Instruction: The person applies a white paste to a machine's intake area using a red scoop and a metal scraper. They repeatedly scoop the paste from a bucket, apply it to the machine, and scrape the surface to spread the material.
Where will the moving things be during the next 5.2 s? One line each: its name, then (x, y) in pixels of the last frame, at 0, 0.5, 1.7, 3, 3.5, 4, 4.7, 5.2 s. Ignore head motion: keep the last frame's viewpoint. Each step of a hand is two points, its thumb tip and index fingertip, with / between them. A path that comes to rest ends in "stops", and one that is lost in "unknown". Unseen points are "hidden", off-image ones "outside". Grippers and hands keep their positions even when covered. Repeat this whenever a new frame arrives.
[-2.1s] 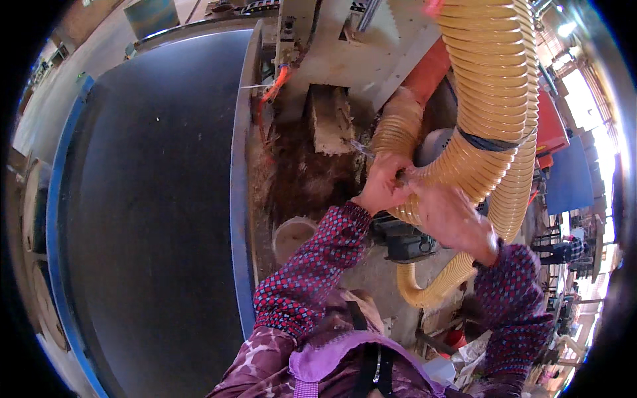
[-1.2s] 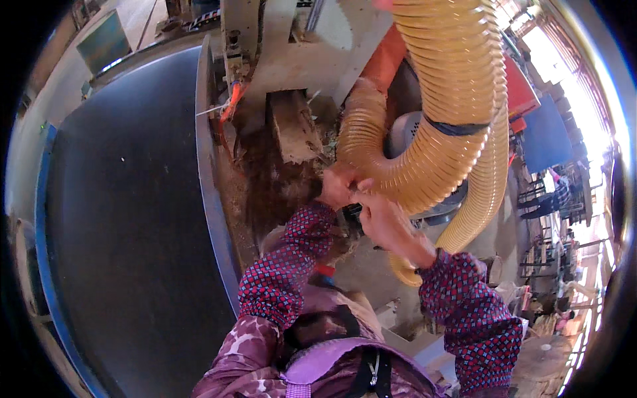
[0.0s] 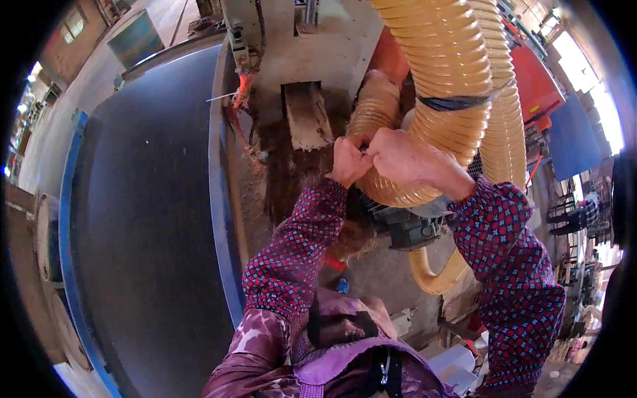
long metal scraper: (362, 149) (337, 168) (350, 266) (356, 260) (356, 269) (360, 273) (363, 209) (369, 156)
left hand: (379, 155)/(373, 145) (358, 170)/(343, 166) (342, 266)/(335, 250) (329, 265)/(332, 265) (334, 264)/(334, 263) (334, 264)/(333, 264) (339, 252)/(320, 239) (375, 166)/(374, 144)
right hand: (376, 164)/(371, 163) (346, 197)/(343, 172) (371, 277)/(362, 271) (388, 272)/(386, 275) (382, 278)/(376, 276) (391, 283)/(384, 283) (423, 282)/(418, 264) (409, 175)/(393, 159)

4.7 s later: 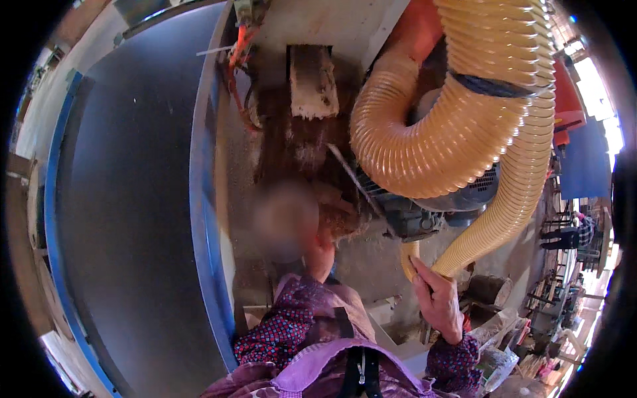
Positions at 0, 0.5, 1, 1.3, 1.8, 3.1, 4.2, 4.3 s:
long metal scraper: (362, 189) (377, 130) (358, 102) (388, 105) (366, 139) (362, 134) (347, 149) (346, 150)
left hand: (330, 232)/(312, 216) (382, 144)/(384, 119) (399, 124)/(399, 113) (392, 116)/(388, 107) (365, 147)/(366, 137) (358, 135)/(363, 126) (340, 145)/(346, 141) (339, 145)/(345, 141)
right hand: (417, 279)/(415, 258) (420, 158)/(405, 136) (439, 121)/(425, 112) (425, 103)/(414, 99) (394, 165)/(383, 154) (393, 157)/(390, 151) (358, 184)/(358, 155) (357, 186)/(357, 156)

